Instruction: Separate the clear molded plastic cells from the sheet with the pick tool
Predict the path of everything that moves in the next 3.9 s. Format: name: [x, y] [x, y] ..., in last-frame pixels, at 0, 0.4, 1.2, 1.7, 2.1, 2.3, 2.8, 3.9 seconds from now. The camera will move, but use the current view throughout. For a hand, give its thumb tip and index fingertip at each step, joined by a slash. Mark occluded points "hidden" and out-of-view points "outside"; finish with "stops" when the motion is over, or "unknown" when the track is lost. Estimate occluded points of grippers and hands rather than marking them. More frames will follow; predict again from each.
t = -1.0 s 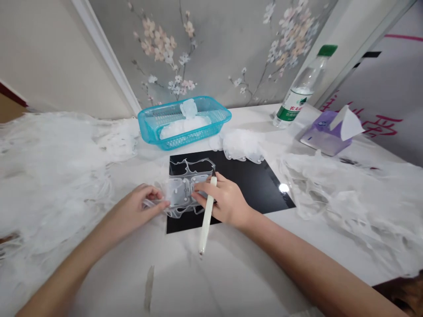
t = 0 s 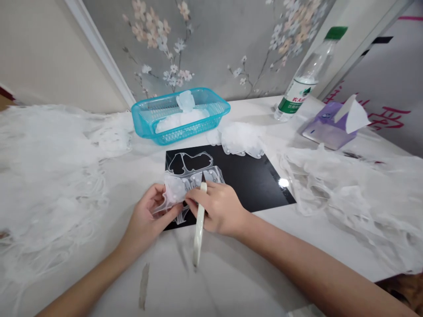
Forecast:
white pick tool: [200, 222] [223, 178] [238, 160] [220, 194] [183, 259] [188, 252] [212, 197] [232, 192]
small clear plastic sheet remnant: [188, 185] [194, 195] [159, 226] [177, 234] [159, 233] [168, 229] [192, 198] [193, 194]
clear molded plastic cell: [175, 188] [210, 165] [242, 140] hidden hidden hidden hidden hidden
left hand: [181, 204]/[171, 197] [166, 204]/[163, 203] [176, 211]/[174, 206] [183, 216]/[177, 222] [164, 193]/[159, 186] [167, 199]/[164, 198] [138, 188]/[142, 188] [179, 211]/[182, 191]
right hand: [190, 200]/[190, 201] [228, 160]/[227, 161] [244, 152]/[243, 150] [212, 171]/[225, 181] [163, 284]/[177, 243] [160, 281]/[185, 236] [215, 183]/[215, 183] [204, 177]/[219, 179]

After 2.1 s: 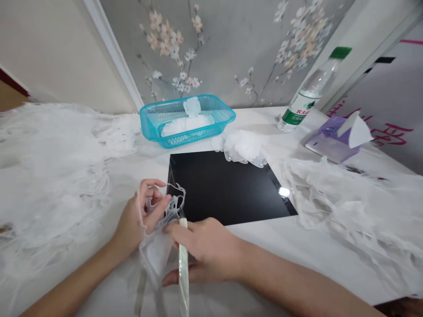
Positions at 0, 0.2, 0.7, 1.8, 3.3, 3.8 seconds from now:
white pick tool: [184, 264] [189, 258] [215, 202] [236, 200] [242, 178] [240, 221]
small clear plastic sheet remnant: [161, 236] [170, 233] [195, 202] [196, 199] [191, 195] [187, 192]
clear molded plastic cell: hidden hidden [201, 206] [200, 201] [189, 196] [184, 194]
left hand: [168, 196]/[164, 189] [170, 202]/[167, 200] [143, 189]/[147, 190] [182, 215]/[185, 195] [189, 215]/[190, 197] [187, 212]/[188, 188]
right hand: [163, 289]/[178, 247] [160, 286]/[186, 241] [218, 189]/[219, 189] [209, 183]/[223, 186] [233, 162]/[245, 171] [197, 203]/[203, 207]

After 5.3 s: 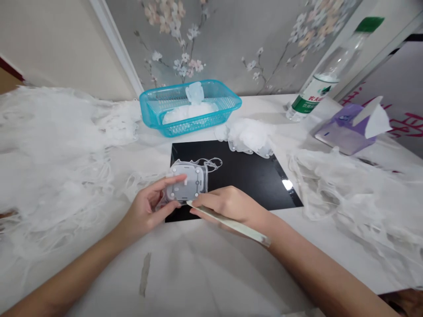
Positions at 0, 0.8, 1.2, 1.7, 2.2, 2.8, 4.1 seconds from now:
white pick tool: [228, 223] [232, 226] [226, 239] [230, 236] [223, 236] [221, 238] [300, 163]
small clear plastic sheet remnant: [188, 180] [187, 181] [191, 184] [186, 181] [181, 181] [183, 188] [195, 185]
clear molded plastic cell: [185, 183] [184, 183] [188, 187] [184, 181] [177, 185] [179, 198] [257, 143]
left hand: [180, 201]/[185, 178] [179, 200]/[184, 177] [178, 204]/[190, 183] [178, 199]/[184, 175] [177, 192]/[180, 176] [182, 206]/[188, 185] [173, 204]/[180, 212]
right hand: [194, 211]/[199, 214] [196, 211]/[205, 219] [200, 217]/[203, 221] [201, 221]/[207, 221] [196, 197]/[187, 191] [190, 207]/[184, 200] [270, 137]/[265, 141]

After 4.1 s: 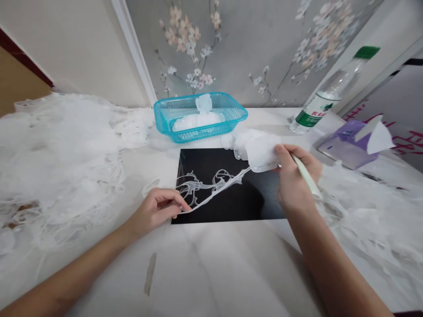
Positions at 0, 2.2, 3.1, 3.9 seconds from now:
white pick tool: [304, 173] [240, 190] [239, 196] [235, 197]
left hand: [182, 205]/[188, 213] [48, 158]/[23, 149] outside outside
right hand: [275, 147]/[271, 151] [233, 178]/[247, 173] [230, 187]/[239, 184] [229, 188]/[237, 186]

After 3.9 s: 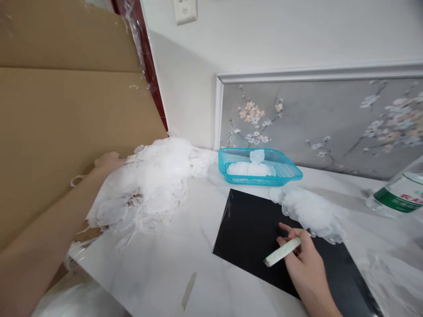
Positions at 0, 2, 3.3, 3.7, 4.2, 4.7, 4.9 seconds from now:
white pick tool: [283, 252] [281, 253] [303, 246] [325, 257] [377, 257] [276, 234] [279, 230]
large clear molded plastic sheet: [119, 180] [103, 125] [261, 204] [257, 212] [256, 204] [242, 212] [240, 208]
left hand: [131, 153]/[122, 160] [96, 94]/[96, 84] [242, 183]/[238, 186] [216, 194]/[218, 193] [220, 171]/[214, 173] [243, 204]/[236, 196] [229, 203]/[230, 195]
right hand: [277, 238]/[286, 240] [278, 238]/[285, 241] [277, 230]/[310, 236] [320, 225]/[327, 239] [340, 222]/[361, 231] [258, 207]/[273, 206] [276, 217]/[271, 206]

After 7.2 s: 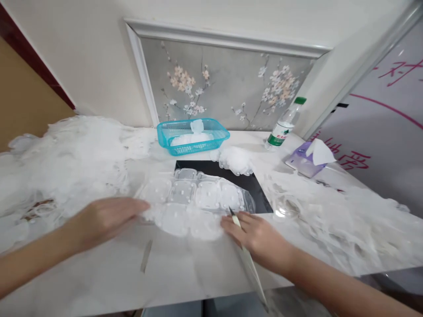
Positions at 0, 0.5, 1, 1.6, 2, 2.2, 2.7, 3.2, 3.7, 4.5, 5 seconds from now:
white pick tool: [249, 260] [134, 68] [222, 187] [223, 181] [222, 175] [231, 170] [228, 164] [216, 157] [214, 160] [221, 164] [222, 162]
large clear molded plastic sheet: [192, 204] [2, 50] [160, 217] [174, 222] [184, 215] [185, 213] [184, 208] stops
right hand: [236, 230]/[222, 223] [138, 28]/[126, 45] [220, 177]/[214, 180] [211, 160]/[221, 171] [217, 149]/[214, 168] [217, 151]/[210, 161] [213, 153]/[216, 165] [200, 163]/[207, 171] [200, 168]/[207, 173] [202, 172]/[208, 172] [203, 171]/[209, 171]

